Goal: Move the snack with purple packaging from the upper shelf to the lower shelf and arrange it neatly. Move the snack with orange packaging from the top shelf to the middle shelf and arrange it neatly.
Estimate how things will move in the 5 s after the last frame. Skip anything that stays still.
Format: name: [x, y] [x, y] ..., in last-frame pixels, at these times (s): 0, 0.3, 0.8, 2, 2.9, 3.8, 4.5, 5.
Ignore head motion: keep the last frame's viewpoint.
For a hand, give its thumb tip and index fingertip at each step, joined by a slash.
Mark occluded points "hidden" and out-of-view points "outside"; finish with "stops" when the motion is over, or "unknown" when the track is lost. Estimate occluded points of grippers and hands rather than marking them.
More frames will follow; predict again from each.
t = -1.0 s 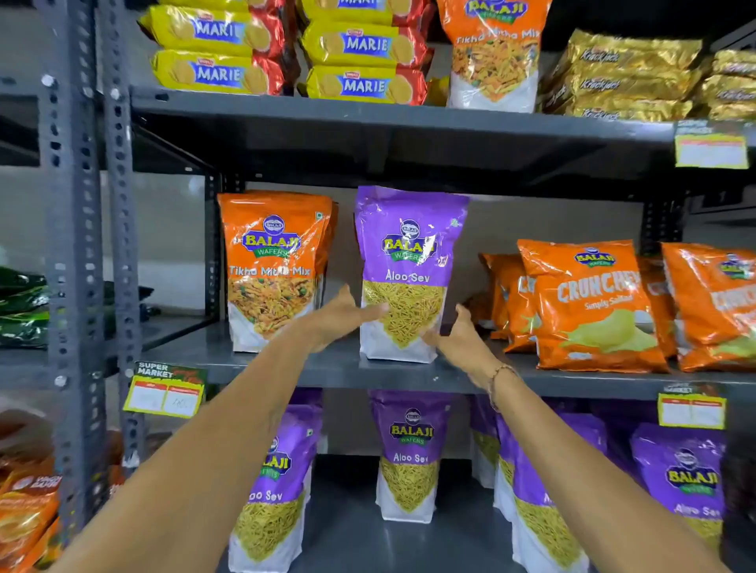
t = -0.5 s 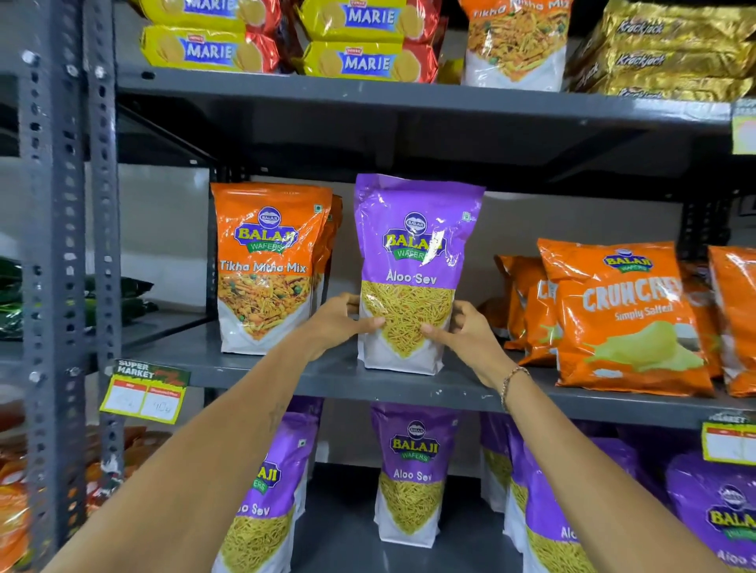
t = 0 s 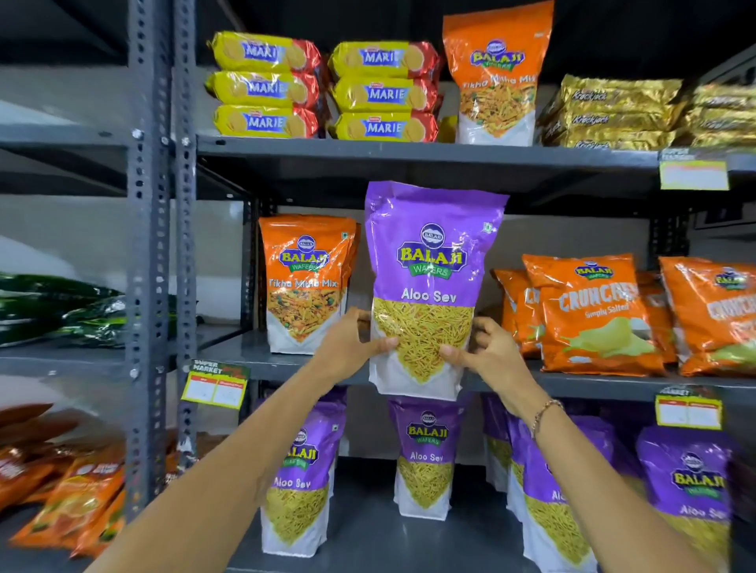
purple Aloo Sev snack pouch: [426, 291] [419, 369] [419, 482] [431, 474] stops
orange Tikha Mitha Mix snack pouch: [497, 77] [497, 77] [497, 77] [497, 77] [497, 77] [494, 83] [492, 79] [504, 52]
left hand: [398, 338]/[377, 322] [389, 438]/[377, 401] [398, 555]/[372, 514] [412, 521]/[395, 503] [416, 359]/[413, 368] [494, 129]/[485, 106] [489, 132]/[473, 134] [495, 105]/[475, 119]
right hand: [439, 348]/[457, 323] [439, 448]/[452, 409] [433, 565]/[447, 520] [443, 531]/[451, 502] [455, 395]/[456, 391] [526, 123]/[542, 113] [506, 123]/[519, 128] [513, 99]/[529, 112]

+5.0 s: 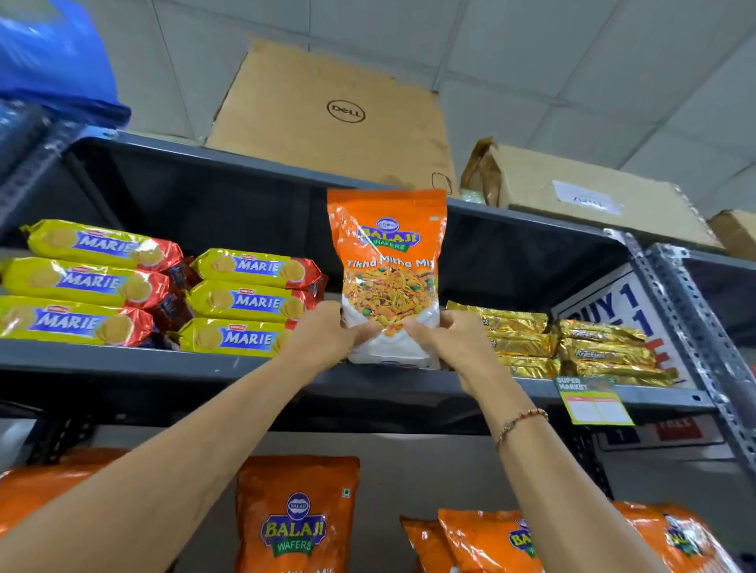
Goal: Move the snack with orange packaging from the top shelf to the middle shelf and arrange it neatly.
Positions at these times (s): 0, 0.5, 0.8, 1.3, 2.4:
orange Tikha Mitha Mix snack pouch: [390, 274] [336, 388] outside outside outside
left hand: [380, 323]/[357, 337] [307, 535]/[285, 499] outside outside outside
right hand: [400, 319]/[419, 333] [338, 541]/[380, 475] outside outside outside

